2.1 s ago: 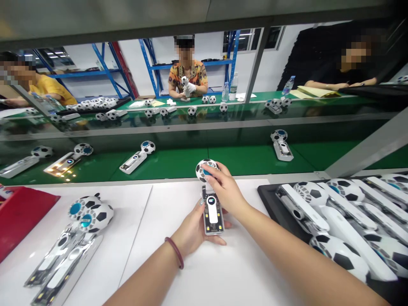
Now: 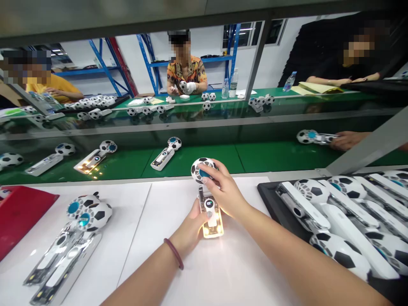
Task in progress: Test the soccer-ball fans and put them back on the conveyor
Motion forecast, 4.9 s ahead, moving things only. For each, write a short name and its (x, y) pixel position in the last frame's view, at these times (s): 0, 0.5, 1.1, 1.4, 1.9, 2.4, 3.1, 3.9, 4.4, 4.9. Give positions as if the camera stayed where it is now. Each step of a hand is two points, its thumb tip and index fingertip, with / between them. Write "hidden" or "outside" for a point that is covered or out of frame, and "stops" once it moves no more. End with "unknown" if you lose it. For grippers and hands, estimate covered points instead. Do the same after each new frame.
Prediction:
soccer-ball handheld fan: (208, 198) (209, 199) (207, 198) (209, 200) (212, 204) (219, 211) (200, 272) stops
soccer-ball handheld fan: (166, 153) (166, 153) (166, 153) (166, 153) (166, 153) (201, 151) (235, 152) (264, 175) (263, 180) (259, 182)
left hand: (215, 210)/(213, 198) (214, 216)/(213, 200) (213, 217)/(211, 201) (214, 219)/(213, 203) (193, 196)/(199, 192) (203, 157)/(200, 156) (230, 175)/(220, 165) (261, 197)/(241, 163) (263, 202)/(243, 165) (264, 214)/(244, 165)
right hand: (205, 179)/(197, 167) (204, 175)/(214, 158) (199, 184)/(194, 186) (199, 186)/(194, 188) unknown

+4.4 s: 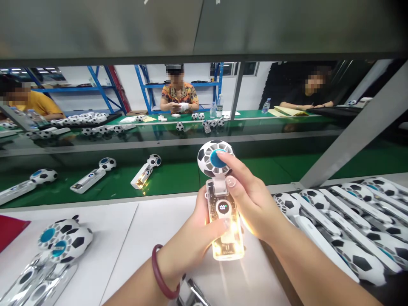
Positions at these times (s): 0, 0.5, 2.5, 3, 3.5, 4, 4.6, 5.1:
soccer-ball handheld fan: (221, 201) (221, 202) (232, 162) (262, 152) stops
soccer-ball handheld fan: (146, 172) (146, 172) (176, 167) (176, 167) (211, 193) (215, 194) (213, 197) (221, 209)
left hand: (235, 218)/(222, 184) (234, 229)/(223, 184) (179, 169)/(180, 170) (184, 179)/(183, 168) (222, 210)/(219, 187) (226, 212)/(221, 190) (225, 223)/(223, 192) (228, 240)/(230, 204)
right hand: (227, 179)/(216, 156) (216, 184)/(235, 141) (223, 161)/(221, 159) (196, 149)/(198, 133) (223, 173)/(211, 150) (218, 174)/(209, 151) (215, 177)/(215, 145) (219, 184)/(197, 180)

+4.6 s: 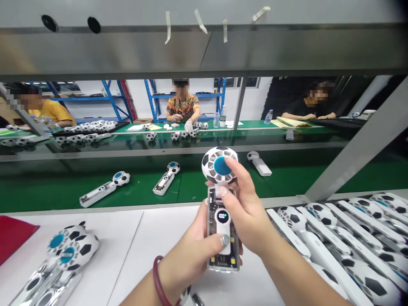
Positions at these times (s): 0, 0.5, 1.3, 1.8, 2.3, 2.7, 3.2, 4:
soccer-ball handheld fan: (222, 209) (228, 226) (235, 218) (250, 191) (257, 178) (275, 169) stops
soccer-ball handheld fan: (166, 178) (166, 178) (166, 178) (166, 178) (200, 178) (184, 180) hidden (218, 214)
left hand: (233, 235)/(229, 204) (236, 252)/(236, 216) (232, 257)/(231, 200) (177, 172)/(181, 169) (203, 180)/(201, 183) (197, 183)/(198, 183) (226, 212)/(219, 191) (235, 217)/(226, 190)
right hand: (222, 189)/(222, 159) (226, 197)/(205, 191) unknown

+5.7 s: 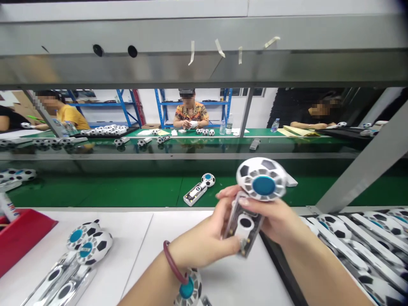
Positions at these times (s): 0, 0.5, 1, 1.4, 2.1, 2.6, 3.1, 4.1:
soccer-ball handheld fan: (251, 207) (236, 190) (227, 181) (222, 176) (233, 172) (249, 166) stops
soccer-ball handheld fan: (199, 190) (207, 189) (202, 186) (186, 163) (229, 186) (234, 206) (238, 209) (239, 209)
left hand: (244, 240)/(241, 196) (203, 198)/(195, 188) (191, 185)/(192, 188) (180, 174)/(179, 173) (222, 222)/(221, 208) (239, 216)/(220, 183) (244, 221)/(224, 187) (250, 230)/(224, 187)

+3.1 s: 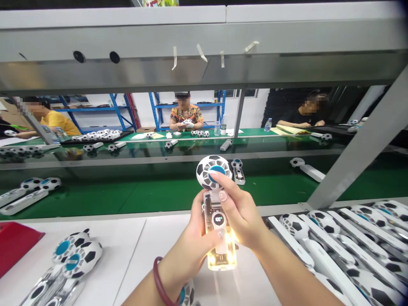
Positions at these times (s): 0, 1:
left hand: (229, 224)/(212, 189) (234, 233)/(212, 189)

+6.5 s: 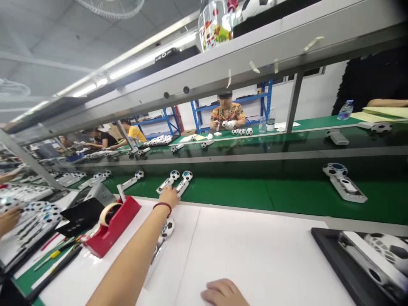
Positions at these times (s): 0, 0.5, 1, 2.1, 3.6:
soccer-ball handheld fan: (168, 181) (173, 179) (196, 179) (242, 251) (231, 221)
soccer-ball handheld fan: (182, 184) (182, 181) (198, 179) (269, 242) (258, 227)
left hand: (179, 197)/(177, 191) (179, 184)/(175, 182) (197, 186)/(197, 185) (228, 214)/(241, 222) (238, 239)/(235, 225)

